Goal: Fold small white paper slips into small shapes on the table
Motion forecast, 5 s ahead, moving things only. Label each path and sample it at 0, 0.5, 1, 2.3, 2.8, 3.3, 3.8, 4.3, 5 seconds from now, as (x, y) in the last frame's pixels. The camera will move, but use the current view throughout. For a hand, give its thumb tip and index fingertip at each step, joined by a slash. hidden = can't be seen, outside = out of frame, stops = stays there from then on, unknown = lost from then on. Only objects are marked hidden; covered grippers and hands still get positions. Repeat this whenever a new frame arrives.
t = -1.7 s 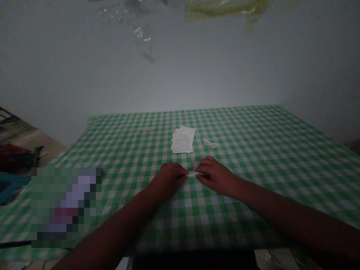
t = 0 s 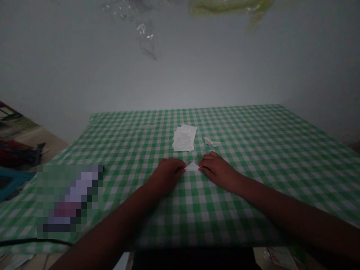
small folded white paper slip: (192, 167) (191, 165) (191, 166) (192, 170) (193, 177) (191, 178) (190, 178) (190, 179) (193, 174)
left hand: (184, 169)/(187, 172) (182, 169)/(184, 169) (182, 170)/(190, 166) (183, 186)/(197, 177) (185, 179)/(197, 176) (182, 180)/(189, 180) (178, 180)/(190, 177) (180, 184)/(191, 177) (181, 180)/(190, 174)
right hand: (199, 168)/(199, 172) (200, 166)/(200, 170) (199, 167)/(198, 169) (200, 174)/(197, 177) (198, 175)/(195, 176) (201, 182)/(196, 181) (200, 182)/(195, 181) (200, 181)/(196, 180) (201, 177)/(194, 168)

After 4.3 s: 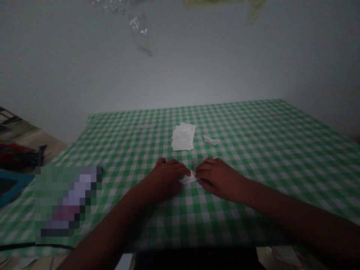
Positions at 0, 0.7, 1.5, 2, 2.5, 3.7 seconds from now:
left hand: (179, 184)/(190, 177) (181, 180)/(190, 173) (185, 180)/(184, 178) (185, 173)/(184, 176) (184, 177)/(189, 175) (191, 181)/(196, 180)
right hand: (200, 181)/(196, 180) (201, 176)/(193, 167) (202, 178)/(191, 173) (198, 180)/(193, 177) stops

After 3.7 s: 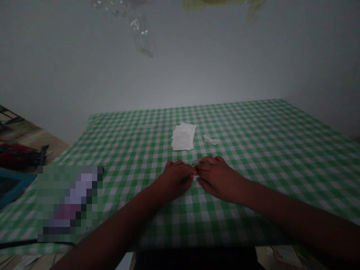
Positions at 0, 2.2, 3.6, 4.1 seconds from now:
small folded white paper slip: (195, 177) (197, 173) (201, 171) (201, 171)
left hand: (191, 181)/(195, 180) (186, 188)/(193, 189) (197, 190)/(204, 179) (198, 186)/(204, 175)
right hand: (200, 180)/(195, 178) (206, 170)/(201, 171) (208, 168)/(206, 170) (205, 173)/(204, 177)

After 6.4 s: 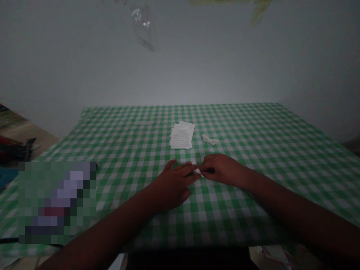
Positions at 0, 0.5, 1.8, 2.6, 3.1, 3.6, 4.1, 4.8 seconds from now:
small folded white paper slip: (197, 170) (198, 170) (193, 168) (196, 169) (197, 169) (193, 171) (193, 174) (192, 175)
left hand: (185, 189)/(202, 177) (189, 184)/(202, 178) (195, 172)/(197, 164) (193, 174)/(196, 166) (195, 177)/(200, 165) (188, 173)/(194, 163) (187, 174)/(195, 166) (182, 177)/(194, 177)
right hand: (202, 174)/(201, 176) (200, 167)/(200, 169) (194, 170)/(193, 163) (196, 173)/(193, 163) (197, 170)/(196, 164) (198, 180)/(193, 165) (198, 170)/(195, 167) (202, 176)/(194, 179)

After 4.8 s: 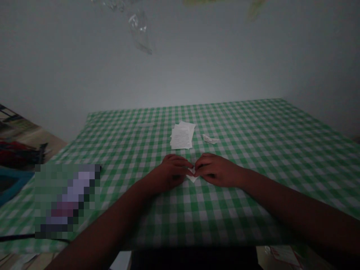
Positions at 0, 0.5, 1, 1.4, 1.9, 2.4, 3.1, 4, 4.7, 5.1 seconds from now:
left hand: (183, 177)/(194, 177) (182, 179)/(194, 179) (186, 182)/(195, 178) (189, 182)/(195, 176) (186, 182)/(194, 173) (191, 174)/(192, 173) (190, 179)/(196, 177) (190, 179)/(195, 176) (188, 177)/(192, 178) (187, 180)/(191, 177)
right hand: (202, 176)/(194, 179) (203, 180)/(192, 181) (204, 182)/(194, 185) (200, 185)/(195, 183) (200, 188)/(193, 184) (207, 185)/(192, 181) (204, 175)/(197, 180) (207, 181)/(203, 184) (202, 183)/(196, 181) (208, 189)/(197, 183)

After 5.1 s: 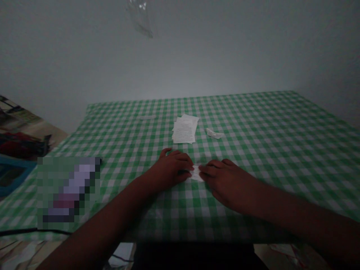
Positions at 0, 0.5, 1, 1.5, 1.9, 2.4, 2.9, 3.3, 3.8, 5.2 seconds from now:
left hand: (189, 175)/(194, 172) (194, 176)/(194, 173) (191, 178)/(195, 172) (196, 177)/(196, 172) (192, 186)/(199, 170) (194, 176)/(192, 177) (191, 173)/(193, 174) (194, 178)/(193, 173) (198, 182)/(195, 170) (192, 185)/(195, 176)
right hand: (210, 185)/(200, 179) (214, 186)/(201, 183) (213, 177)/(199, 179) (212, 184)/(202, 183) (210, 191)/(197, 184) (195, 179)/(197, 177) (197, 184)/(195, 176) (202, 175)/(197, 177) (201, 173)/(197, 172) (201, 186)/(198, 177)

